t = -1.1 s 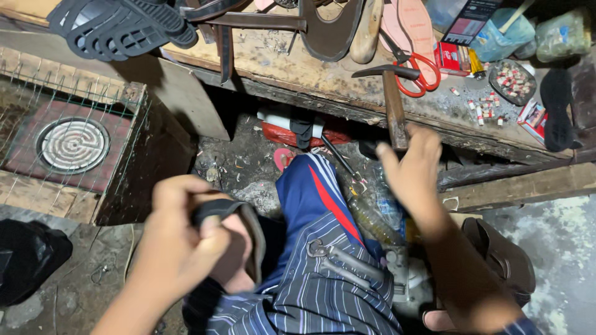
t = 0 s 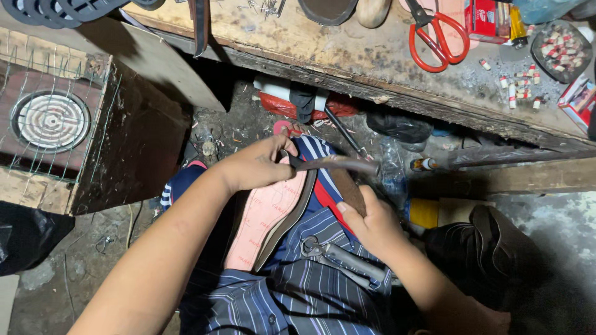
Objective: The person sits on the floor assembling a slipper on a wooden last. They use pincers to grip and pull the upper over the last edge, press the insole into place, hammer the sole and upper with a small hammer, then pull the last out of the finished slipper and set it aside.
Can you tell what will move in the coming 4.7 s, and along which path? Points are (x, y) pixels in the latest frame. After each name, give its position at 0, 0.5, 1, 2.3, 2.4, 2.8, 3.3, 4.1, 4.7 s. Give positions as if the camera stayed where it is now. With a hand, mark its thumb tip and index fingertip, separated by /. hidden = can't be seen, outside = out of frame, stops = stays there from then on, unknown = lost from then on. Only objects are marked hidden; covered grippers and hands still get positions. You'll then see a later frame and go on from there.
small hammer with wooden handle: (344, 183) (339, 179) (427, 62) (425, 72) stops
left hand: (290, 174)/(295, 159) (284, 175)/(293, 157) (286, 173)/(291, 156) (282, 172)/(288, 156) stops
right hand: (342, 206)/(349, 194) (340, 198)/(355, 186) (426, 97)/(448, 68) (523, 6)/outside (525, 2)/outside outside outside outside outside

